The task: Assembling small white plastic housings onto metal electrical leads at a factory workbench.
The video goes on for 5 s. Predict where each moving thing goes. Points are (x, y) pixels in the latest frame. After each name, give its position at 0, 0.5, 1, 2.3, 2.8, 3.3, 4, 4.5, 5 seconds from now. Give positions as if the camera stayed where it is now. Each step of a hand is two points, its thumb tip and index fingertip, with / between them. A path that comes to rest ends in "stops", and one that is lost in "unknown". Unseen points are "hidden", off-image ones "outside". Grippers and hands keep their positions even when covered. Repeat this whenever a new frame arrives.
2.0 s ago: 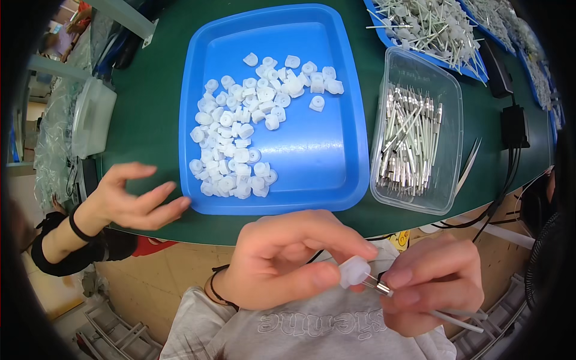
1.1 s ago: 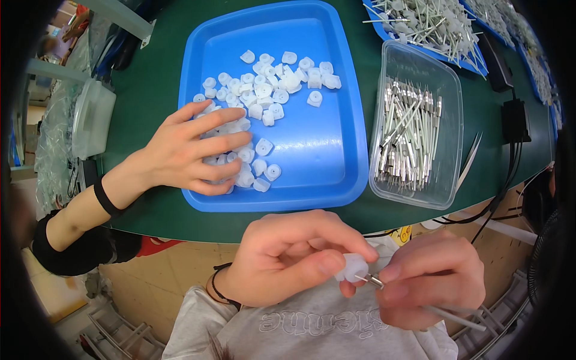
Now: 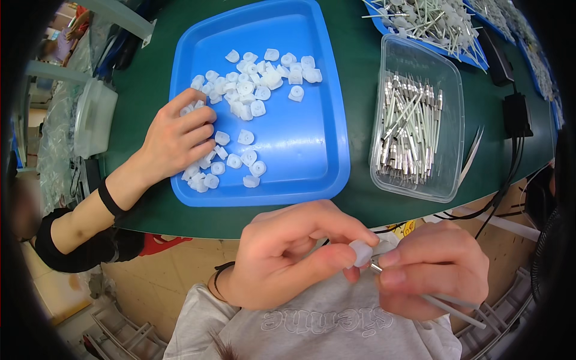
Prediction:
white plastic housing: (360, 254) (363, 263) (368, 276) (366, 272) (373, 265) (396, 266) (392, 271) (398, 302) (380, 324)
metal lead with white sleeve: (423, 295) (429, 287) (436, 296) (430, 298) (439, 283) (424, 218) (409, 216) (431, 239) (419, 296)
metal lead with white sleeve: (450, 300) (455, 287) (460, 294) (447, 291) (466, 276) (429, 213) (414, 213) (433, 226) (417, 273)
left hand: (352, 253)/(362, 235) (356, 275)/(356, 240) (355, 301)/(372, 243) (360, 292)/(376, 246) (366, 285)/(367, 238) (384, 302)/(370, 238) (373, 274)/(368, 247) (373, 305)/(387, 281) (360, 339)/(352, 335)
right hand: (377, 276)/(386, 277) (381, 277)/(391, 274) (382, 289)/(400, 279) (372, 286)/(387, 274) (388, 280)/(411, 268) (430, 231)/(408, 216) (421, 222)/(391, 219) (420, 275)/(414, 252) (404, 320)/(410, 298)

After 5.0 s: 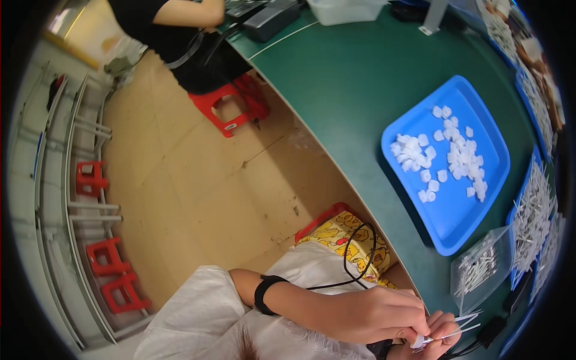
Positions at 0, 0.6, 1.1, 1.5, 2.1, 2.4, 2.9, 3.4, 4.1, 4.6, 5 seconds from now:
white plastic housing: (419, 341) (426, 354) (432, 355) outside hidden hidden hidden (456, 313) hidden hidden hidden
metal lead with white sleeve: (448, 335) (459, 347) hidden hidden hidden hidden (484, 326) (473, 325) hidden hidden hidden
metal lead with white sleeve: (461, 319) (471, 333) hidden hidden hidden hidden (480, 320) (488, 315) hidden (494, 331) (488, 331)
left hand: (407, 343)/(413, 336) (406, 357)/(410, 352) outside outside (419, 346)/(432, 342) (437, 332)/(451, 328) (451, 335)/(456, 333) (446, 297)/(461, 290) (437, 201)/(444, 193) (438, 181)/(439, 167) (470, 270)/(486, 254)
right hand: (437, 343)/(428, 340) (448, 359)/(451, 340) (460, 337)/(477, 319) (454, 346)/(472, 329) (439, 338)/(446, 326) (454, 329)/(454, 319) (462, 332)/(461, 323) (463, 320)/(467, 317) unknown

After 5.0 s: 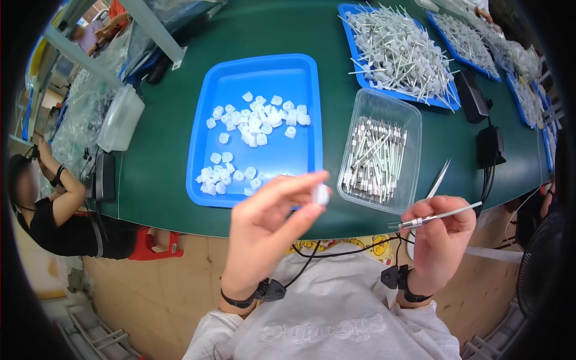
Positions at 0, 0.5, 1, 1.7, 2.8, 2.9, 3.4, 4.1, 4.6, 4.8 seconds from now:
metal lead with white sleeve: (436, 217) (422, 274) (410, 304) (413, 307) (387, 300) (385, 301) (392, 298) (415, 230) (409, 228) (410, 230)
white plastic housing: (320, 194) (355, 258) (361, 275) (368, 277) (371, 283) (370, 285) (379, 275) (389, 261) (383, 259) (384, 260)
left hand: (320, 210)/(323, 178) (344, 269)/(351, 246) (349, 285)/(350, 263) (355, 291)/(353, 269) (354, 297)/(364, 273) (354, 298)/(364, 274) (364, 302)/(369, 289) (369, 279)/(378, 245) (368, 266)/(378, 243) (369, 266)/(379, 244)
right hand: (426, 226)/(434, 202) (388, 283)/(418, 258) (377, 308)/(409, 292) (383, 312)/(414, 299) (386, 316)/(410, 305) (385, 317)/(410, 306) (386, 312)/(413, 304) (408, 236)/(408, 225) (403, 234)/(402, 223) (402, 237)/(404, 225)

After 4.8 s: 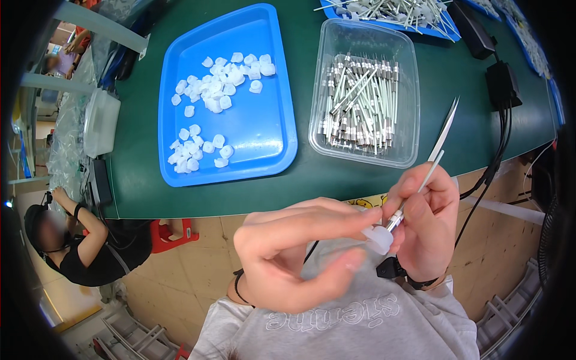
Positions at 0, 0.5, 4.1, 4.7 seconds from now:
white plastic housing: (378, 239) (356, 227) hidden hidden
clear plastic tub of leads: (364, 95) (364, 95) (388, 89) (335, 82)
left hand: (359, 247)/(368, 217) (348, 224)/(355, 201) (76, 205)/(76, 207) (60, 209)/(57, 209)
right hand: (404, 203)/(405, 186) (382, 209)/(383, 198) (425, 97)/(428, 93) (426, 25)/(419, 33)

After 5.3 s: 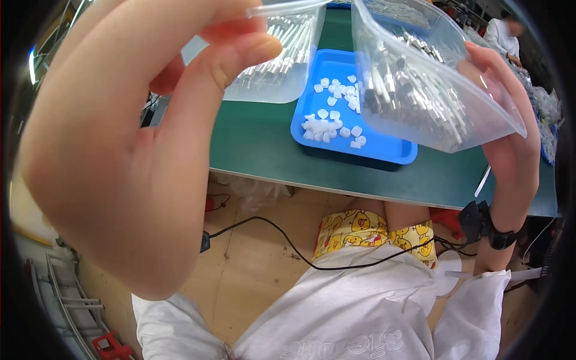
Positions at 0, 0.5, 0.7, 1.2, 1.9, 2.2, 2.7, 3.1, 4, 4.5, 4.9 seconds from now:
clear plastic tub of leads: (428, 76) (436, 80) (459, 119) (466, 152) (457, 145) (455, 142) (456, 142) (461, 138) stops
clear plastic tub of leads: (265, 49) (300, 57) (190, 22) (89, 99) (94, 88) hidden hidden hidden hidden hidden hidden
left hand: (232, 48)/(239, 10) (259, 48)/(264, 28) (179, 87)/(171, 74) (100, 134)/(98, 129) (158, 97)/(146, 78) (377, 125)/(376, 112) (384, 152)/(385, 147) (384, 148)/(384, 143) (382, 151)/(383, 146) (383, 146)/(384, 143) (384, 137)/(382, 126)
right hand: (489, 73)/(463, 52) (505, 79)/(482, 52) (504, 117)/(501, 124) (489, 160)/(490, 170) (479, 149)/(479, 161) (486, 169)/(487, 174) (475, 178)/(478, 173) (489, 159)/(489, 153) (464, 146)/(458, 138) (463, 149)/(458, 141) (492, 114)/(491, 87)

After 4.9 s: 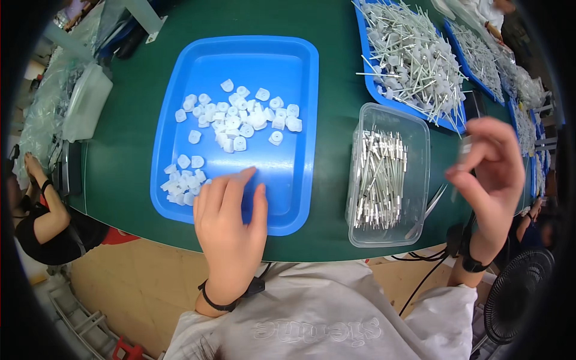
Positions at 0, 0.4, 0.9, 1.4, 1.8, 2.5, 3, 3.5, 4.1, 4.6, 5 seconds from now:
metal lead with white sleeve: (465, 148) (498, 238) (457, 224) (454, 279) (440, 295) (431, 310) (433, 306) (435, 305) (437, 302) (428, 308) (427, 311)
white plastic housing: hidden hidden (255, 155) (384, 272) (383, 275) (373, 286) (373, 289) (377, 288) stops
left hand: (254, 192)/(250, 177) (240, 160)/(240, 142) (242, 162)/(251, 151) (377, 265)/(370, 255) (377, 275)/(373, 257) (354, 298)/(374, 265) (355, 302)/(374, 269) (359, 300)/(380, 271) (366, 295)/(381, 266) (361, 296)/(375, 267) (361, 298)/(374, 271)
right hand: (453, 175)/(469, 122) (504, 238)/(499, 219) (463, 219)/(455, 213) (432, 300)/(444, 270) (401, 309)/(431, 287) (390, 317)/(420, 297) (392, 312)/(421, 292) (397, 310)/(423, 293) (398, 309)/(422, 288) (389, 309)/(417, 293) (387, 310)/(416, 297)

